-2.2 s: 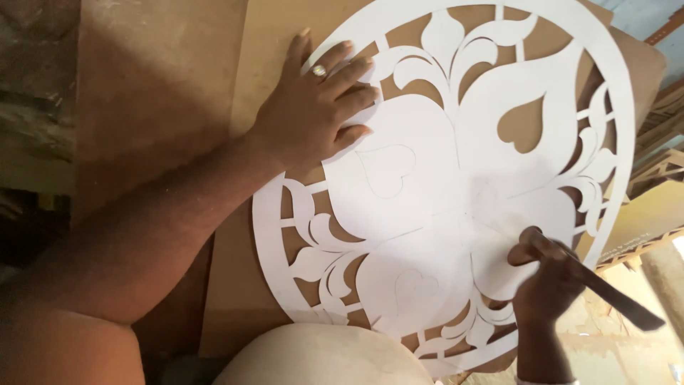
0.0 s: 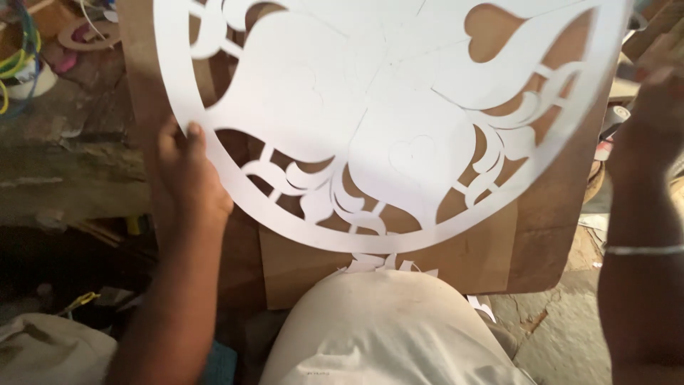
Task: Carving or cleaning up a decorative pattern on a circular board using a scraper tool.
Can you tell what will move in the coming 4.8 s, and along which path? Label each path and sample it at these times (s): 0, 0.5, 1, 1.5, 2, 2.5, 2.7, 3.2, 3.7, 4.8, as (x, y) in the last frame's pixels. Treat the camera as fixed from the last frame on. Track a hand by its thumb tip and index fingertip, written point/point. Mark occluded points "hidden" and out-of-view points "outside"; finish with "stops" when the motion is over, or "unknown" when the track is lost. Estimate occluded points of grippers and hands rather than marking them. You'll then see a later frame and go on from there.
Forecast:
white circular cut-out stencil: (389, 48) (412, 53) (407, 35) (400, 29) (382, 33) (367, 65) (361, 73) (369, 70) stops
flat metal cutting blade: (631, 73) (524, 257) (475, 230) (475, 218) (490, 182) (511, 131) (507, 115) (520, 81) (511, 65) (511, 62)
left hand: (194, 123)/(191, 109) (229, 145)/(230, 137) (224, 135)/(219, 125) (286, 129)/(249, 97) (347, 159)/(335, 120) (383, 160)/(377, 119) (396, 150)/(389, 108) (404, 145)/(392, 102) stops
right hand: (666, 84)/(655, 88) (494, 223)/(494, 201) (469, 206)/(466, 181) (466, 196)/(467, 167) (496, 171)/(496, 134) (513, 110)/(522, 78) (507, 96)/(520, 60) (480, 80)/(468, 82) (470, 63)/(463, 71) (471, 63)/(462, 72)

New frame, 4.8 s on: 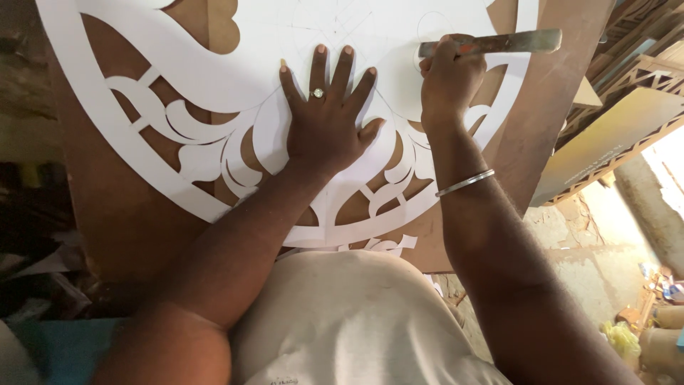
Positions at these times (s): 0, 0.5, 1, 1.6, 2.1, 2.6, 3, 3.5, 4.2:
flat metal cutting blade: (489, 44) (487, 48) (484, 48) (484, 43) (484, 40) (482, 41) (495, 36) (504, 10) (507, 3)
right hand: (449, 38)/(438, 47) (444, 42)/(434, 53) (441, 47)/(431, 55) (441, 51)/(430, 64) (439, 51)/(428, 58) (439, 52)/(429, 56) (451, 47)/(442, 42) (458, 12)/(450, 23) (461, 4)/(453, 14)

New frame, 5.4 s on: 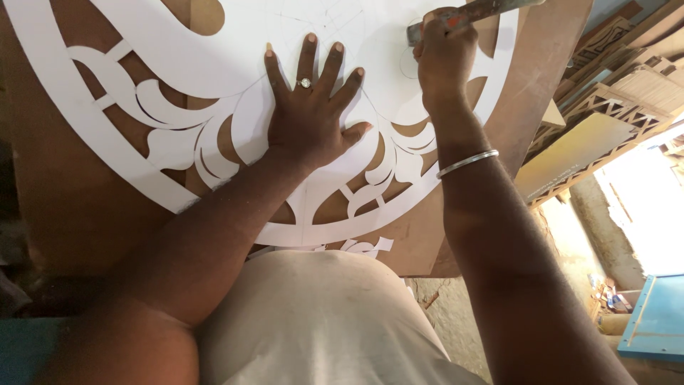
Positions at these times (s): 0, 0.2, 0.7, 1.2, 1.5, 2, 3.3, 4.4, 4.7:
white circular cut-out stencil: (325, 27) (325, 27) (325, 27) (325, 27) (325, 27) (325, 27) (327, 2) outside outside
flat metal cutting blade: (472, 13) (468, 15) (459, 16) (451, 17) (448, 18) (447, 19) (435, 136) (381, 183) (381, 182)
left hand: (366, 129)/(359, 71) (366, 130)/(359, 72) (366, 130)/(359, 72) (365, 128)/(359, 71) (364, 128)/(358, 71) (362, 128)/(358, 71) (338, 121)/(344, 60) (358, 116)/(369, 78) (364, 137)/(375, 88)
right hand: (434, 24)/(427, 34) (435, 26)/(430, 42) (432, 27)/(423, 48) (427, 23)/(421, 39) (423, 24)/(419, 39) (424, 26)/(419, 36) (438, 111)/(433, 91) (385, 163)/(388, 139) (384, 164)/(388, 138)

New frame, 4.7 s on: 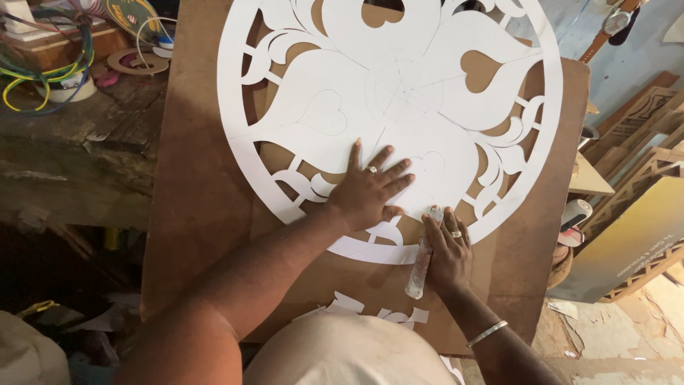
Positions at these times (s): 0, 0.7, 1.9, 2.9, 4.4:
flat metal cutting blade: (422, 255) (420, 252) (417, 254) (490, 174) (477, 155)
left hand: (403, 214)/(411, 176) (409, 197)/(410, 158) (420, 191)/(422, 154) (416, 199)/(407, 158) (414, 198)/(402, 158)
right hand: (425, 238)/(426, 216) (421, 235)/(425, 214) (421, 239)/(421, 216) (452, 168)/(447, 161) (443, 159)/(434, 167)

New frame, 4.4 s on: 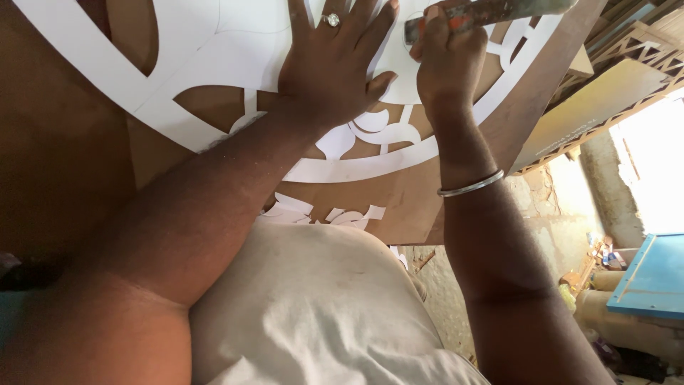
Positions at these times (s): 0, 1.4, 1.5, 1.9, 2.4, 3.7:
white circular cut-out stencil: (299, 16) (299, 16) (299, 16) (299, 16) outside outside
flat metal cutting blade: (486, 13) (474, 15) (474, 15) (470, 13) (466, 77) (423, 107)
left hand: (389, 75)/(383, 5) (383, 80)/(383, 5) (383, 80)/(383, 7) (383, 81)/(381, 9) (367, 82)/(369, 5) (366, 61)/(381, 16)
right hand: (437, 15)/(421, 29) (424, 28)/(416, 34) (424, 28)/(416, 34) (419, 33)/(414, 37) (422, 56)/(422, 47) (398, 77)/(396, 50)

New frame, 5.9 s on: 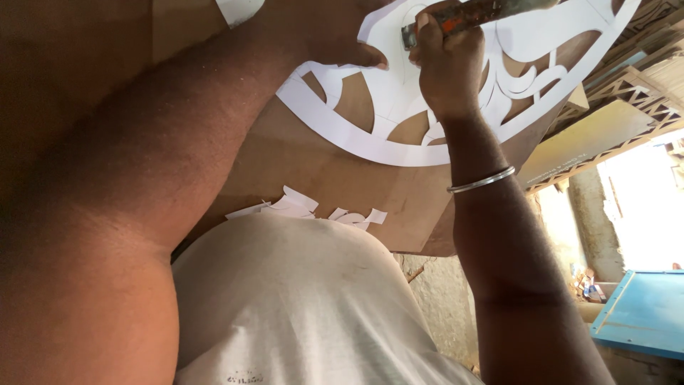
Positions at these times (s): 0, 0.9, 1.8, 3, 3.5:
flat metal cutting blade: (479, 13) (467, 18) (470, 27) (474, 45) (475, 53)
left hand: (383, 68)/outside (377, 65)/(360, 30) (378, 61)/(363, 17) (379, 58)/(351, 34) (378, 57)/(340, 44)
right hand: (428, 22)/(418, 37) (421, 34)/(412, 37) (419, 43)/(414, 48) (420, 61)/(413, 65) (419, 65)/(412, 73)

